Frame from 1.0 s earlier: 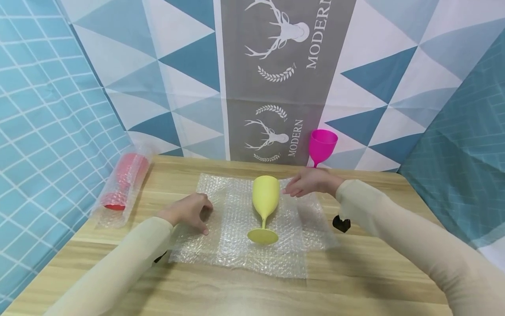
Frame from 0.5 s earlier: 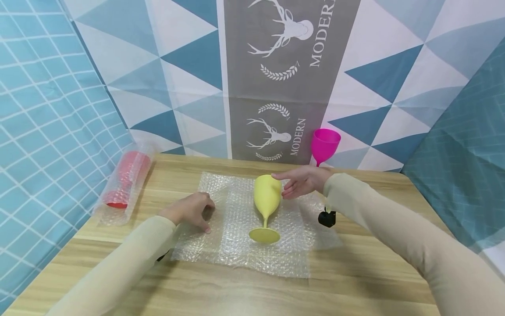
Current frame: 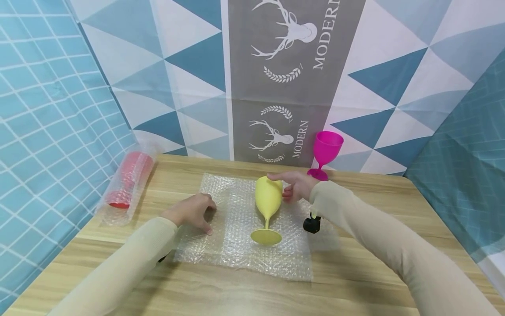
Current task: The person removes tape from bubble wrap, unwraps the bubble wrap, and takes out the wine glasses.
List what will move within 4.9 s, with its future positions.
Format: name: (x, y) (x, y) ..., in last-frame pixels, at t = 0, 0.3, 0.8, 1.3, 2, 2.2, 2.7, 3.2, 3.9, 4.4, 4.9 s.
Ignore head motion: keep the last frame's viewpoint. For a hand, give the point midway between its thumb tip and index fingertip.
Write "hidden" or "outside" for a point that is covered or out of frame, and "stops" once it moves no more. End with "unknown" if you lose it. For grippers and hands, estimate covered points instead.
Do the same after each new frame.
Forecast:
yellow plastic wine glass: (268, 205) (268, 205) (268, 204) (270, 206) (270, 207) (271, 209) (272, 212) (272, 216) (272, 230) (271, 227) (285, 204)
right hand: (274, 182) (268, 184) (262, 184) (267, 187) (265, 182) (267, 186) (268, 188) (267, 193) (267, 215) (265, 225) (280, 203)

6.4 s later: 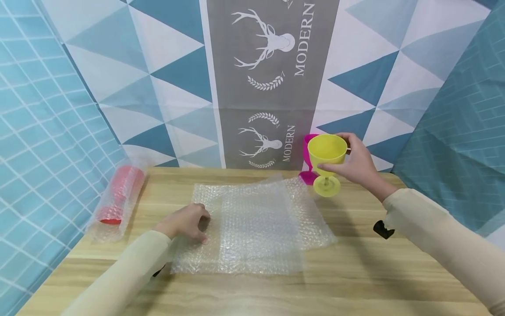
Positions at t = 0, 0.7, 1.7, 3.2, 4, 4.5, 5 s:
yellow plastic wine glass: (327, 162) (342, 160) (344, 165) stops
left hand: (202, 233) (201, 234) (201, 236) (193, 209) (116, 195) (109, 206) (104, 204)
right hand: (326, 150) (344, 147) (348, 153) (303, 167) (280, 219) (284, 226) (284, 227)

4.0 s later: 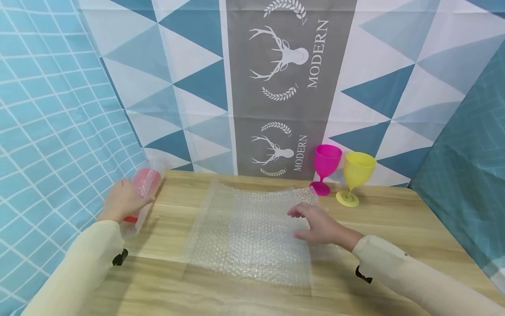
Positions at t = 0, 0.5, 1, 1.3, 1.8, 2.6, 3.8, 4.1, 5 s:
red plastic wine glass: (142, 190) (142, 190) (141, 193) (144, 195) (150, 203) (167, 197) (209, 209) (216, 213) (236, 219)
clear bubble wrap sheet: (141, 197) (141, 197) (142, 198) (143, 200) (150, 208) (163, 205) (207, 217) (214, 221) (236, 228)
left hand: (136, 194) (128, 204) (124, 202) (127, 208) (136, 211) (153, 207) (195, 224) (203, 228) (225, 235)
right hand: (288, 226) (292, 233) (292, 235) (291, 235) stops

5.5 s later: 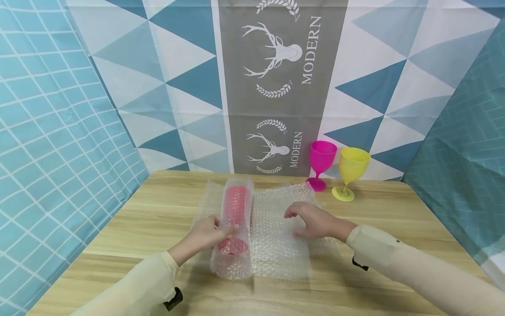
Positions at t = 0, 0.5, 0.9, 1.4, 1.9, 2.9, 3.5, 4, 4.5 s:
right hand: (286, 227) (271, 211) (258, 200) (252, 196) (247, 198) (239, 196) (238, 199) (240, 198) (243, 197)

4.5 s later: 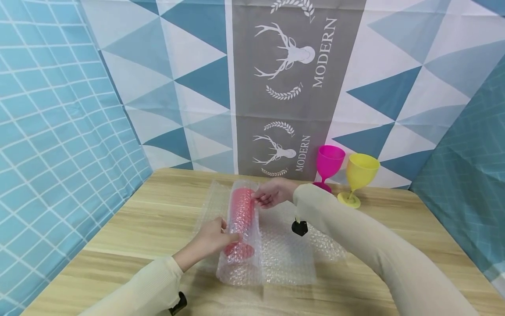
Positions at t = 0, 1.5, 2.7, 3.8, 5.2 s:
clear bubble wrap sheet: (241, 232) (246, 229) (249, 229) (262, 231) (265, 234)
right hand: (248, 199) (256, 195) (268, 191) (291, 206) (271, 237)

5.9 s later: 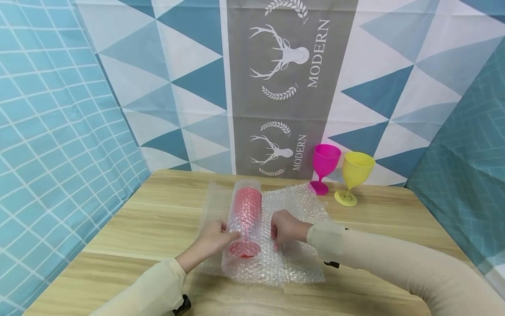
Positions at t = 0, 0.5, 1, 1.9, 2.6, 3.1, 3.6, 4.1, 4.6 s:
left hand: (229, 240) (233, 221) (252, 238) (231, 230) (202, 231) (198, 242) (198, 242) (197, 244) (194, 243)

